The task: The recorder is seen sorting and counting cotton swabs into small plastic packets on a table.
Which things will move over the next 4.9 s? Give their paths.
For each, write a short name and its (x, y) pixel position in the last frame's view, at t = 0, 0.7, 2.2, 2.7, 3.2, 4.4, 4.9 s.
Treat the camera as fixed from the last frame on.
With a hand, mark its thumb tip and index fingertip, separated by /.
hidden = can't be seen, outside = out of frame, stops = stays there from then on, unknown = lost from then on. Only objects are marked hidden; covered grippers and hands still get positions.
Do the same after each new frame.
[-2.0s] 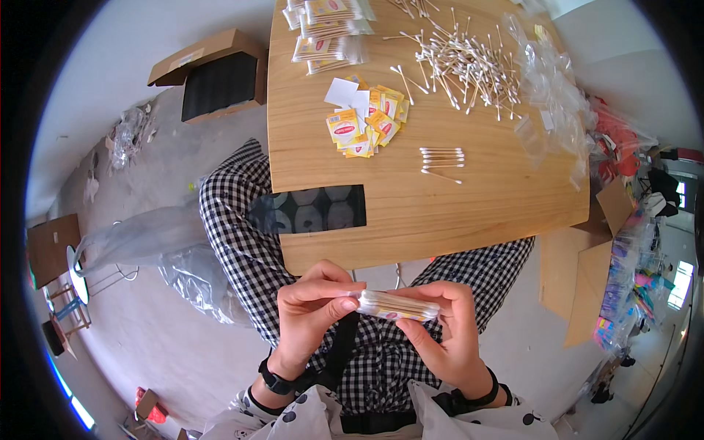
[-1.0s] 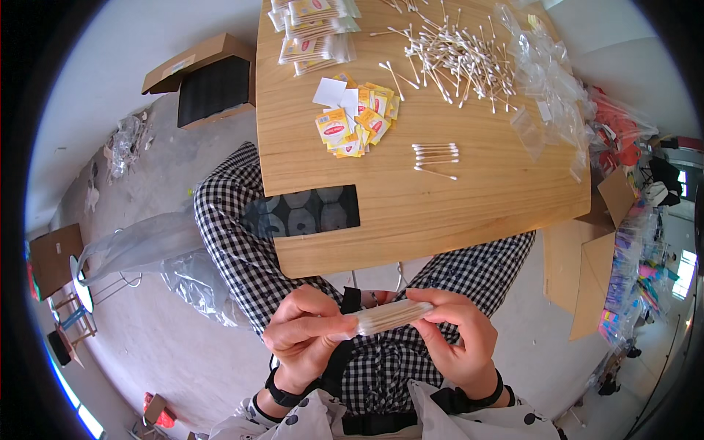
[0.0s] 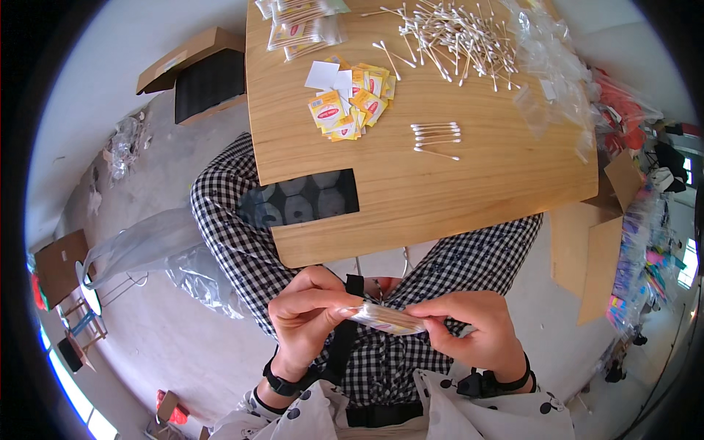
clear packet of cotton swabs with yellow label: (387, 319) (397, 231) (396, 225) (393, 223) (388, 227) (400, 214) (399, 274)
left hand: (355, 311)/(355, 297) (380, 246)/(381, 218) (386, 235)/(389, 220) (384, 233)/(384, 223) (374, 229)/(380, 219) (393, 233)/(377, 193) (410, 293)/(400, 260)
right hand: (424, 324)/(413, 308) (423, 230)/(422, 223) (399, 227)/(399, 215) (396, 228)/(396, 219) (403, 226)/(391, 217) (422, 213)/(417, 206) (420, 250)/(429, 246)

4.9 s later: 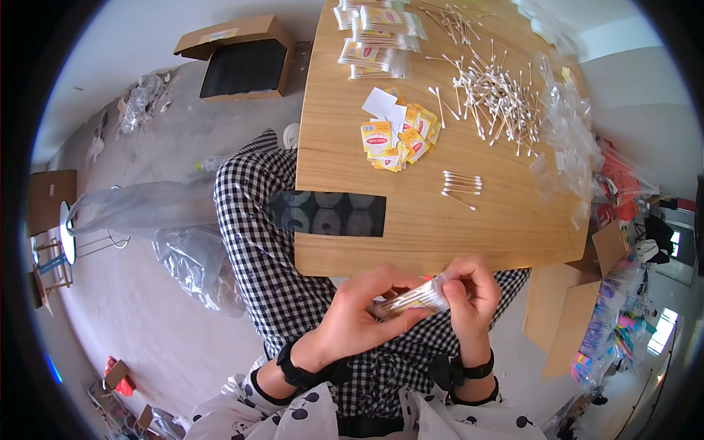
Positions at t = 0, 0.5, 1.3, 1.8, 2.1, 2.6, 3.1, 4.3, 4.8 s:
clear packet of cotton swabs with yellow label: (414, 299) (423, 315) (429, 305) (426, 248) (424, 253) (426, 247) (426, 273) (429, 302) (438, 307)
left hand: (420, 317)/(417, 287) (429, 331)/(424, 297) (427, 312)/(438, 284) (408, 275)/(415, 255) (408, 265)/(413, 249) (406, 267)/(410, 257) (410, 307)/(422, 296) (402, 339)/(421, 322) (409, 321)/(421, 299)
right hand: (437, 281)/(444, 280) (461, 301)/(457, 298) (443, 286)/(446, 279) (423, 275)/(429, 272) (425, 261)/(433, 254) (429, 265)/(430, 253) (435, 302)/(442, 282) (435, 331)/(443, 311) (459, 296)/(442, 289)

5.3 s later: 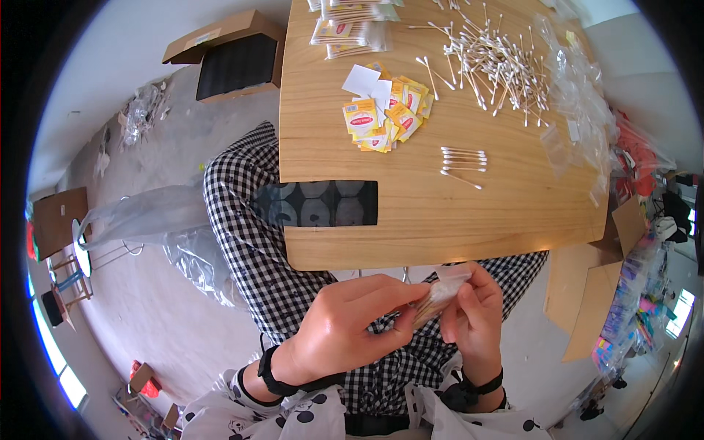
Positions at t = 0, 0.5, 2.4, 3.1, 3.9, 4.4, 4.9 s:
clear packet of cotton swabs with yellow label: (438, 296) (439, 295) (424, 241) (419, 249) (419, 245) (417, 246) (410, 250)
left hand: (406, 313)/(423, 286) (408, 312)/(427, 287) (394, 255)/(394, 240) (404, 259)/(401, 229) (403, 260)/(410, 248) (401, 253)/(407, 246) (395, 253)/(399, 245)
right hand: (462, 284)/(445, 274) (467, 281)/(445, 272) (434, 252)/(437, 241) (430, 256)/(432, 240) (436, 258)/(433, 250) (440, 250)/(433, 246) (425, 254)/(420, 246)

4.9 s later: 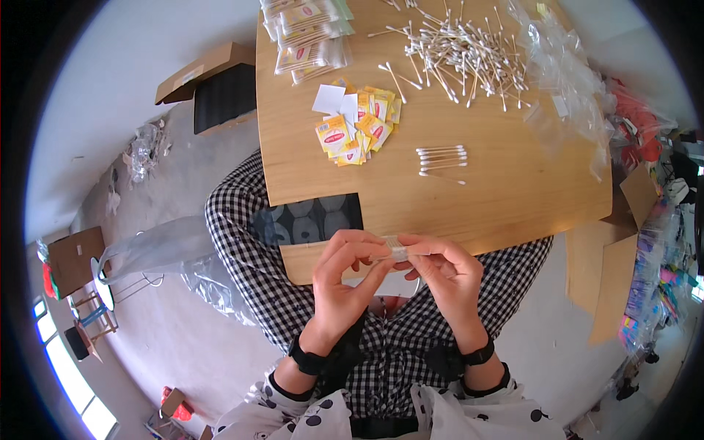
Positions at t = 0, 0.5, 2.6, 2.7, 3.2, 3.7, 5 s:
clear packet of cotton swabs with yellow label: (394, 252) (400, 244) outside stops
clear packet of cotton swabs with yellow label: hidden hidden (401, 32) (401, 32) (391, 26) (337, 22) (303, 19)
small bunch of aligned cotton swabs: (442, 158) (442, 158) (442, 158) (442, 158) (442, 158) (442, 158) (446, 178)
left hand: (385, 256)/(386, 248) (400, 253)/(403, 245) (268, 179)/(264, 165) (267, 176)/(265, 163) (276, 174)/(275, 166) (280, 170)/(278, 161) (383, 141)/(358, 96)
right hand: (414, 253)/(409, 247) (422, 254)/(421, 251) outside outside (390, 42)/outside (337, 35)/outside (444, 189)/(439, 176)

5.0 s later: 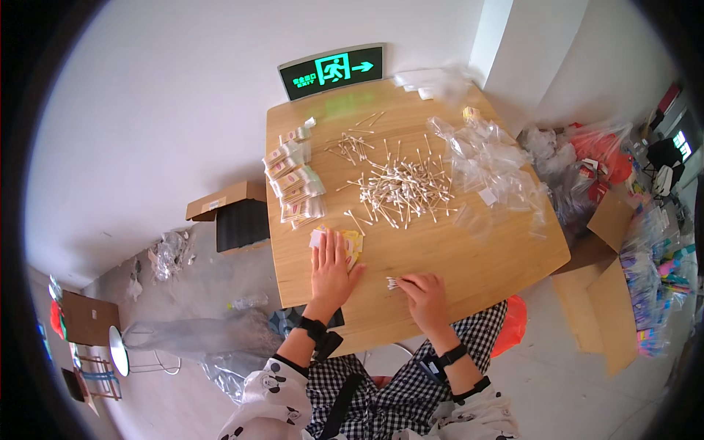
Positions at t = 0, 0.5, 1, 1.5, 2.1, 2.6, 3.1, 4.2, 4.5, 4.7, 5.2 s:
small empty clear plastic bag: (473, 221) (473, 221) (471, 221) (408, 326) (374, 363) (367, 372) (360, 381) (281, 322) stops
small bunch of aligned cotton swabs: (400, 283) (413, 277) (418, 271) (418, 271) (418, 271) (418, 271) (418, 271) (418, 271) (418, 271) (418, 271) (418, 256)
handful of loose cotton swabs: hidden (372, 207) (398, 242) (399, 248) stops
left hand: (359, 264)/(338, 234) (374, 219)/(378, 207) (398, 268)/(400, 254) (388, 325)/(387, 326) (361, 359)/(365, 361) (372, 378)/(369, 382) (375, 385)/(362, 361) (288, 337)/(284, 301) (288, 338)/(283, 302) (301, 339)/(294, 304) (406, 272)/(396, 233)
right hand: (405, 292)/(398, 283) (415, 286)/(412, 276) (448, 246)/(453, 233) (414, 339)/(411, 329) (371, 376)/(371, 356) (384, 370)/(385, 365) (364, 382)/(363, 367) (404, 352)/(404, 336) (417, 322)/(418, 303) (422, 286)/(420, 261) (423, 267)/(423, 246)

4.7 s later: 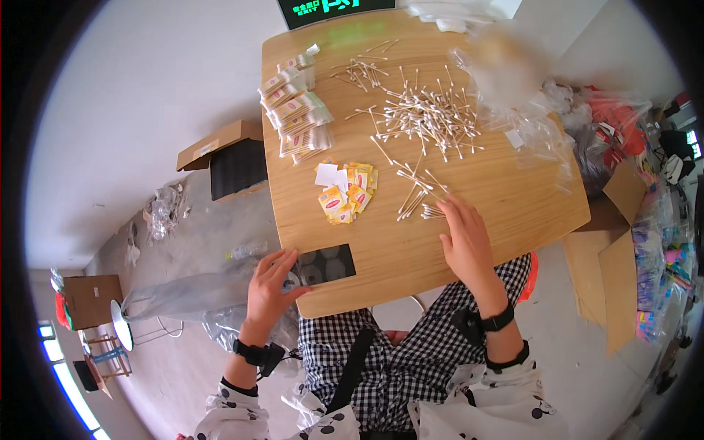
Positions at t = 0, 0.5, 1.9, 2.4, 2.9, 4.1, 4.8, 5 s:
small bunch of aligned cotton swabs: (437, 212) (438, 198) (434, 212) (428, 212) (428, 206) (444, 216) (435, 215) (434, 222)
handful of loose cotton swabs: (418, 189) (421, 189) (435, 208) (433, 209) (429, 203) (446, 213) (437, 212) (436, 219)
left hand: (305, 293)/(296, 254) (424, 216)/(415, 170) (413, 227)/(416, 215) (397, 232)/(399, 222) (421, 217)/(422, 207) (449, 245)/(422, 198) (448, 251)/(430, 210) (449, 247)/(424, 205)
right hand: (442, 233)/(442, 204) (443, 211)/(444, 187) (447, 208)/(443, 198) (458, 205)/(454, 196) (444, 205)/(437, 190) (464, 214)/(461, 207) (447, 204)/(441, 196) (445, 217)/(437, 208)

